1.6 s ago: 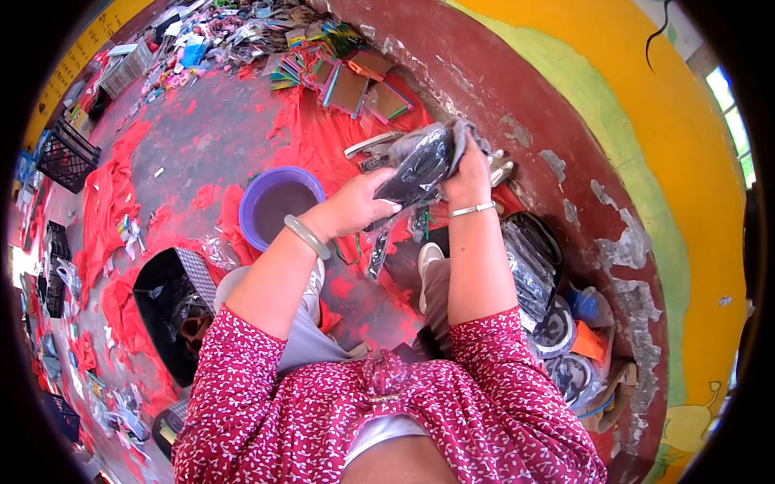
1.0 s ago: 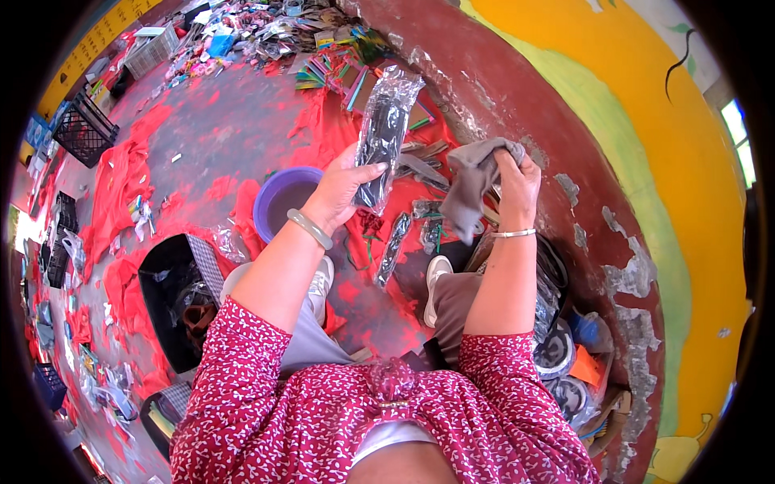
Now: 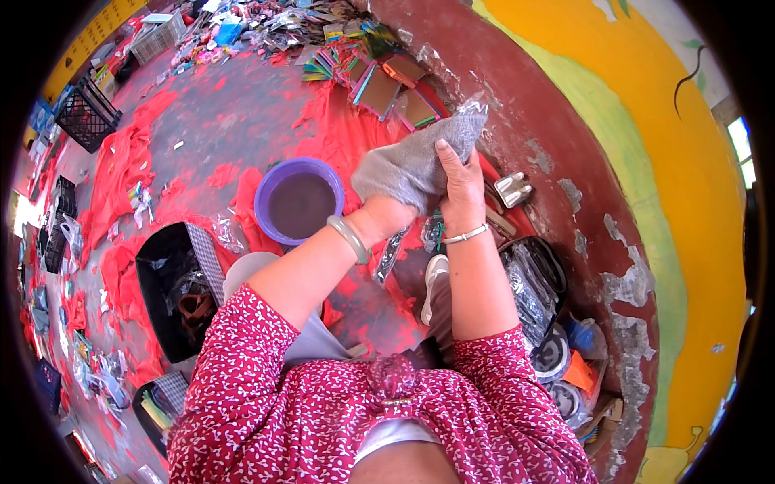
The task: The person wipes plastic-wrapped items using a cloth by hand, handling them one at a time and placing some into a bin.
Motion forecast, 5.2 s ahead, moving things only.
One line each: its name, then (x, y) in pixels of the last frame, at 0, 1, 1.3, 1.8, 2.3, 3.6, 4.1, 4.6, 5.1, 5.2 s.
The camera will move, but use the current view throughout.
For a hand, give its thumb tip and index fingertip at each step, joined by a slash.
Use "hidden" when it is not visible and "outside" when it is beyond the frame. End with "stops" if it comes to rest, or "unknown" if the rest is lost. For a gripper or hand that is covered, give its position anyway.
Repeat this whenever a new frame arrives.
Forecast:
gray wiping cloth: (414, 163) (441, 177) (391, 238) (388, 229) (379, 223) (439, 134) (449, 171) (440, 184) (428, 180) (441, 175)
long black item in clear plastic: (454, 131) (464, 121) (400, 156) (375, 156) (347, 148) (409, 146) (422, 217) (420, 202) (407, 188) (422, 186)
left hand: (423, 186)/(430, 170) (370, 124)/(391, 125) (387, 128)/(426, 135) (367, 105)/(392, 120) (322, 96)/(352, 100) (426, 169)/(428, 136) (440, 227)/(458, 191) (427, 217)/(437, 188) (396, 222)/(393, 195) (403, 219)/(403, 194)
right hand: (439, 144)/(449, 130) (464, 145)/(444, 142) (428, 184)/(383, 161) (396, 193)/(366, 183) (381, 203)/(368, 196) (410, 164)/(414, 140) (470, 144)/(468, 133) (463, 144)/(449, 144) (452, 148)/(433, 144) (463, 147)/(445, 143)

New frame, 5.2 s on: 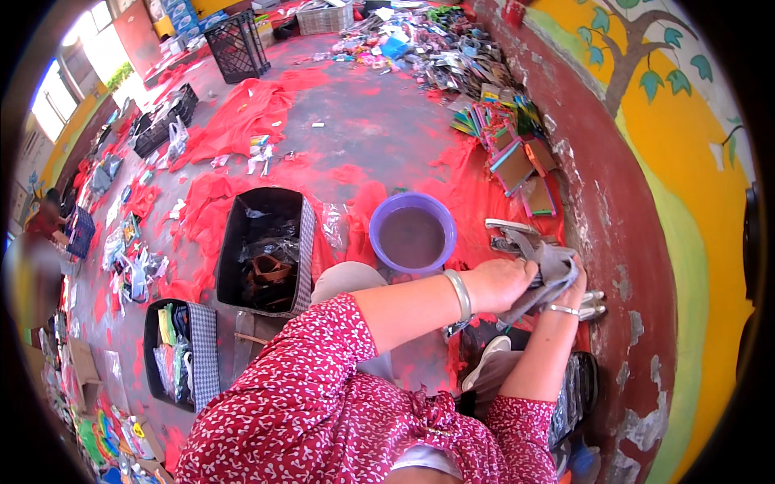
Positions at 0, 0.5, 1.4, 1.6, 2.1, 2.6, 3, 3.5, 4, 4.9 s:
gray wiping cloth: (549, 270) (590, 257) (552, 259) (550, 265) (550, 226) (535, 223) (545, 244) (548, 244) (523, 257) (497, 225)
long black item in clear plastic: (534, 272) (515, 215) (531, 273) (532, 273) (518, 272) (500, 271) (513, 203) (527, 234) (495, 232) (507, 269)
left hand: (512, 293)/(522, 273) (527, 225)/(528, 211) (526, 281)/(546, 261) (525, 278)/(549, 258) (522, 263)/(542, 232) (515, 254)/(532, 225) (520, 200)/(523, 194) (531, 219)/(540, 221) (500, 178)/(514, 189) (531, 227)/(532, 216)
right hand: (575, 253)/(562, 244) (634, 271)/(617, 239) (580, 245)/(567, 236) (580, 247)/(567, 232) (561, 230)/(559, 216) (546, 232)/(529, 221) (585, 240)/(560, 211) (534, 237)/(531, 226) (534, 233)/(523, 221) (554, 235)/(549, 221)

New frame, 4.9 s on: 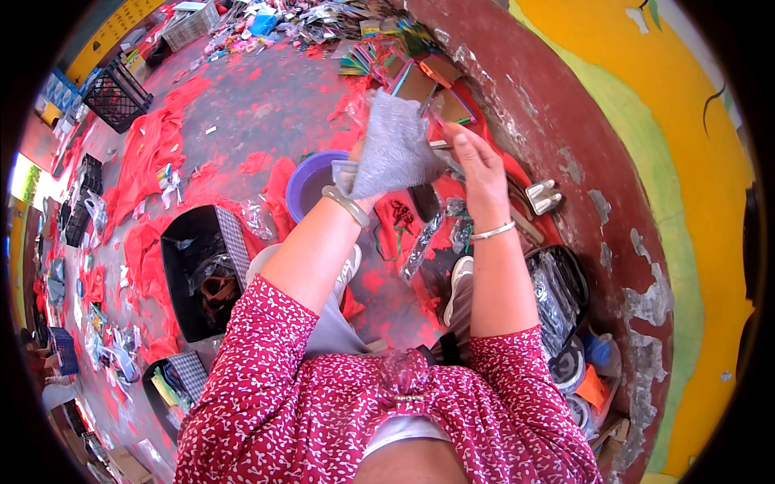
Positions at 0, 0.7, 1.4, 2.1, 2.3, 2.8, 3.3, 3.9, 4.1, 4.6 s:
gray wiping cloth: (390, 151) (407, 177) (406, 178) (413, 182) (420, 192) (450, 140) (472, 144) (483, 149) (506, 169) (426, 145)
long black item in clear plastic: (420, 194) (392, 141) (370, 134) (384, 108) (355, 103) (421, 137) (419, 159) (416, 144) (422, 164) (424, 146)
left hand: (427, 139)/(428, 127) (389, 110)/(413, 103) (335, 90)/(361, 84) (392, 109)/(412, 114) (367, 94)/(377, 93) (427, 155)/(416, 108) (431, 143)/(433, 128) (420, 133)/(425, 124) (430, 164)/(435, 146) (429, 185)/(439, 173)
right hand: (458, 138)/(449, 125) (400, 179)/(410, 153) (401, 196)/(406, 166) (413, 158)/(403, 174) (433, 157)/(419, 175) (463, 148)/(442, 135) (482, 136)/(473, 127) (483, 152)/(491, 134) (509, 146)/(526, 132) (410, 180)/(402, 173)

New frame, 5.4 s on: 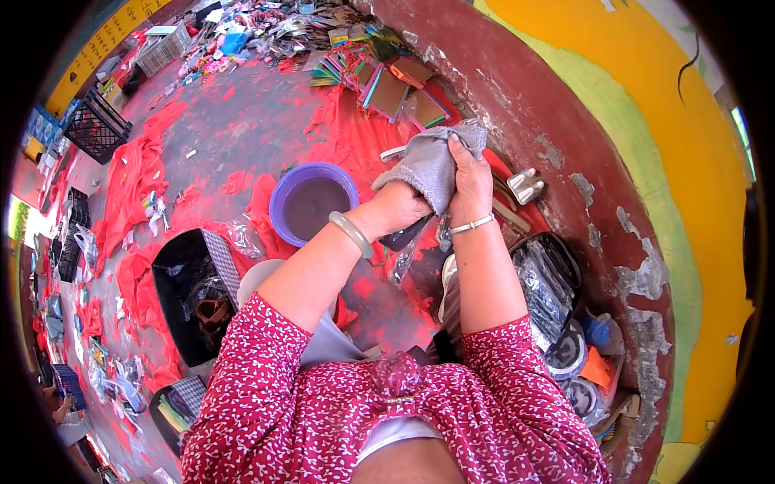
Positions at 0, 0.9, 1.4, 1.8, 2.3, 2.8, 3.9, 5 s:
gray wiping cloth: (430, 161) (447, 152) (501, 136) (441, 136) (442, 140) (446, 155) (411, 158) (384, 198)
long black item in clear plastic: (412, 224) (427, 195) (391, 147) (401, 151) (415, 200) (429, 196) (382, 130) (346, 141)
left hand: (448, 203)/(453, 167) (433, 211)/(429, 179) (404, 157)/(403, 143) (415, 165)/(414, 146) (435, 198)/(443, 176) (443, 211)/(438, 180) (382, 136)/(385, 127) (330, 115)/(340, 119)
right hand: (451, 138)/(447, 136) (473, 137)/(458, 131) (547, 136)/(514, 113) (438, 153)/(435, 128) (441, 143)/(444, 128) (463, 142)/(450, 138) (417, 150)/(407, 133) (378, 210)/(368, 190)

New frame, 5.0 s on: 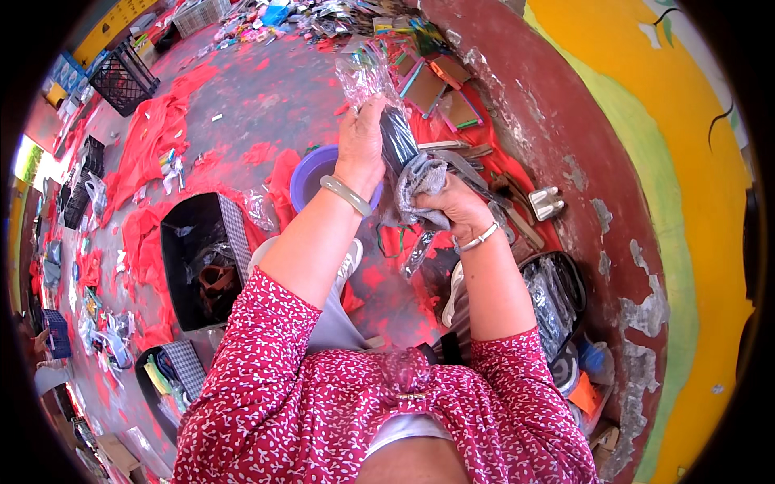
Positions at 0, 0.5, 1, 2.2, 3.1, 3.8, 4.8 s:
gray wiping cloth: (420, 190) (420, 194) (428, 187) (448, 155) (482, 158) (496, 156) (571, 183)
long black item in clear plastic: (391, 127) (399, 124) (400, 133) (408, 105) (388, 95) (458, 191) (273, 248)
left hand: (379, 97)/(388, 104) (383, 95)/(407, 105) (400, 99)/(413, 118) (421, 121)/(430, 121) (411, 118)/(407, 103) (455, 210)/(463, 185) (318, 244)/(321, 218)
right hand: (412, 201)/(405, 179) (414, 180)/(404, 168) (424, 183)/(412, 163) (434, 156)/(444, 144) (491, 138)/(480, 135) (494, 150)/(501, 136) (579, 177)/(575, 170)

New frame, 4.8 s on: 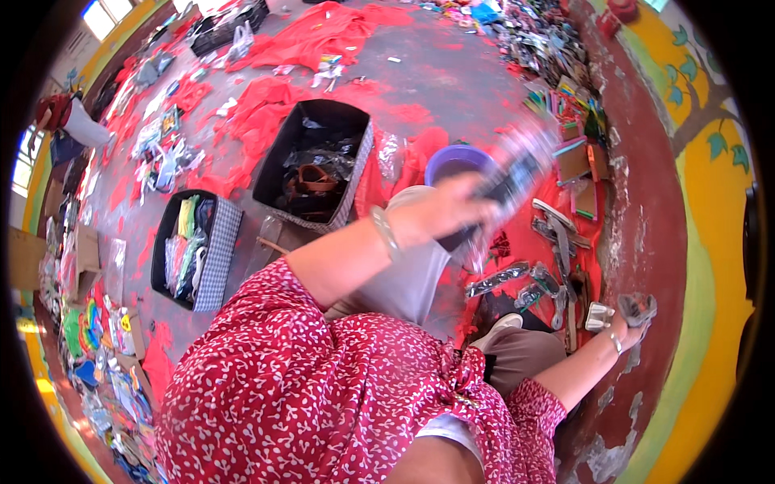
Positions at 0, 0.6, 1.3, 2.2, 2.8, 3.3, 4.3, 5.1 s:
gray wiping cloth: (636, 310) (590, 313) (590, 321) (613, 306) (611, 346) (606, 346) (606, 354) (601, 264)
long black item in clear plastic: (503, 188) (272, 187) (298, 196) (320, 196) stops
short dark item in clear plastic: (545, 280) (545, 280) (545, 280) (545, 280) (545, 280) (545, 280) (559, 270) (597, 195)
plastic packet with green ribbon: (528, 296) (528, 296) (528, 296) (528, 296) (528, 296) (528, 296) (555, 293) (580, 278)
left hand: (493, 211)/(499, 197) (275, 182)/(278, 182) (298, 206)/(294, 199) (362, 137)/(361, 136) (530, 258)/(528, 253) (521, 272)/(521, 262) (544, 280)/(545, 273) (589, 197)/(594, 204)
right hand: (643, 309)/(644, 302) (609, 304)/(604, 298) (609, 313)/(607, 305) (641, 322)/(631, 298) (626, 350)/(634, 334) (624, 347)/(622, 331) (624, 356)/(626, 342) (606, 243)/(608, 237)

